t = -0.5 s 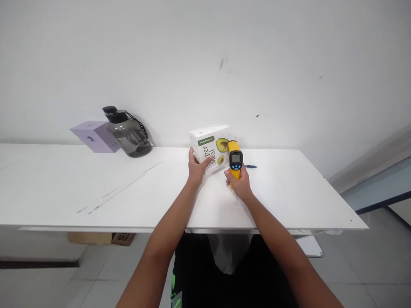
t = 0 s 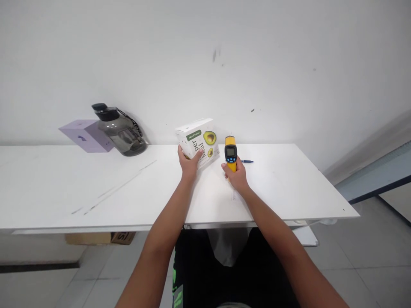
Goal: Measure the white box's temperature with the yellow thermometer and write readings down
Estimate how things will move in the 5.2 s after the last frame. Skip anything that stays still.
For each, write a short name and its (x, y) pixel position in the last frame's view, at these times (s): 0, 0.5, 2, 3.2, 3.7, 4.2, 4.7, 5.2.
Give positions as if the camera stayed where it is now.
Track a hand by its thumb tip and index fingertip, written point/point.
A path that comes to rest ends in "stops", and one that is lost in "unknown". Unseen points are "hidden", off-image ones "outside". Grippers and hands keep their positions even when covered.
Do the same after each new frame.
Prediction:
white box with avocado print: (198, 143) (187, 142) (177, 142) stops
yellow infrared thermometer: (231, 153) (227, 159) (194, 157) (194, 162) stops
blue pen: (247, 162) (247, 162) (247, 162) (256, 173) (251, 169) stops
left hand: (202, 151)/(184, 141) (195, 150)/(171, 144) (166, 156)/(166, 153) (238, 190)/(234, 170) stops
right hand: (223, 164)/(226, 158) (228, 162)/(230, 155) (190, 162)/(196, 164) (245, 165)/(244, 159) (240, 172)/(240, 176) stops

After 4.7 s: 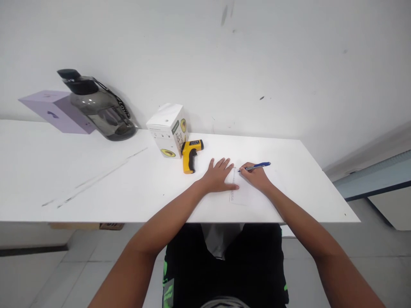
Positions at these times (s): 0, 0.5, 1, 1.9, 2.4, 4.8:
blue pen: (254, 167) (254, 169) (255, 167) (256, 167) (261, 162) (239, 173)
right hand: (241, 169)/(241, 172) (241, 169)/(240, 172) (241, 169)/(241, 172) (242, 170)/(241, 173) (246, 165)/(244, 167) (223, 135)/(219, 131)

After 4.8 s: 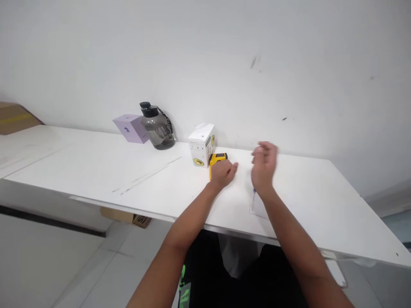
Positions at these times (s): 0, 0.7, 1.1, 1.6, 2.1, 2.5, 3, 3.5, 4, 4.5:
white box with avocado print: (202, 145) (204, 141) (204, 141) (204, 142) (215, 147) (223, 147) (224, 146) (218, 146) stops
yellow infrared thermometer: (217, 160) (220, 162) (230, 157) (237, 166) (236, 165) (237, 166) (237, 165) (245, 159) (250, 160) (249, 160)
left hand: (236, 165)/(231, 173) (210, 153)/(191, 147) (211, 154)/(193, 150) (213, 153)/(194, 150) (210, 151)/(204, 147) (217, 153)/(206, 144) (218, 154)/(207, 144) (217, 152)/(202, 145) stops
right hand: (248, 150)/(245, 146) (214, 174)/(217, 171) (224, 167)/(233, 159) (230, 171)/(230, 166) (228, 170)/(229, 168) (228, 171)/(229, 169) (229, 171)/(230, 171) (237, 166)/(241, 163) (242, 164)/(245, 163) (241, 164)/(243, 162)

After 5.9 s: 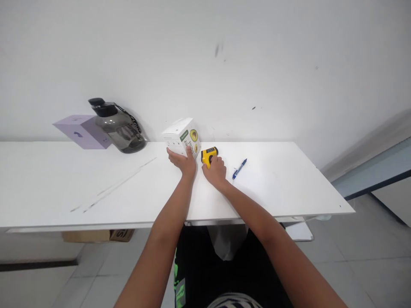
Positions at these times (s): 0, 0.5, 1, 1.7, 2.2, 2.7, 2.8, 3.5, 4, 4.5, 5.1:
blue pen: (240, 169) (236, 169) (236, 166) (252, 181) (246, 163) (243, 154) (246, 154) (246, 167) stops
left hand: (189, 147)/(167, 148) (209, 154)/(197, 142) (228, 168)/(226, 164) (234, 180)/(233, 167) (235, 181)/(232, 170) stops
right hand: (204, 164)/(210, 161) (246, 167)/(241, 163) (243, 165)/(238, 164) (241, 167)/(240, 164) (246, 162)/(244, 158) (244, 159)/(242, 156) (243, 159)/(241, 157) (234, 170)/(236, 173) stops

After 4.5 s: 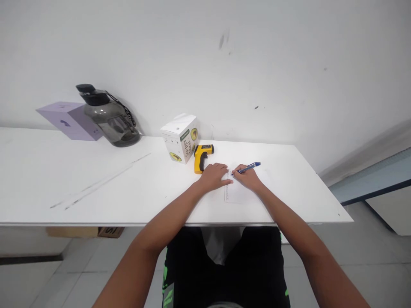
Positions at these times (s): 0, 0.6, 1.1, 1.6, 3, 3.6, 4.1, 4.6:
blue pen: (246, 169) (247, 167) (247, 168) (247, 168) (245, 171) (237, 167) (243, 166) (243, 166)
left hand: (232, 182)/(228, 173) (232, 182)/(228, 173) (232, 182)/(229, 173) (232, 182)/(229, 173) (231, 181)/(229, 172) (231, 181)/(229, 172) (231, 178)/(229, 164) (231, 178)/(231, 166)
right hand: (233, 172)/(235, 175) (234, 171)/(235, 174) (234, 171)/(235, 174) (234, 172)/(236, 174) (250, 165)/(246, 159) (248, 163)/(243, 161) (195, 154)/(205, 161) (196, 152)/(202, 157)

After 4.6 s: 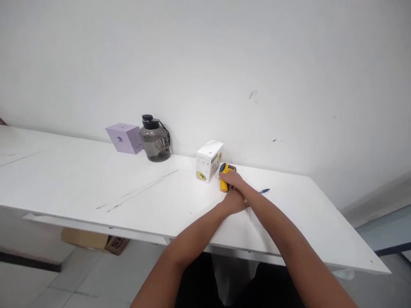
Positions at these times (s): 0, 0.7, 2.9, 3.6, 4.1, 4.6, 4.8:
white box with avocado print: (209, 161) (209, 161) (222, 162) stops
yellow infrared thermometer: (226, 175) (255, 173) hidden (245, 173) (245, 172) (244, 172) (240, 172)
left hand: (252, 201)/(252, 190) (237, 182)/(235, 184) (220, 168)/(211, 164) (219, 167)/(207, 164) stops
right hand: (220, 173)/(224, 178) (254, 170)/(248, 170) unknown

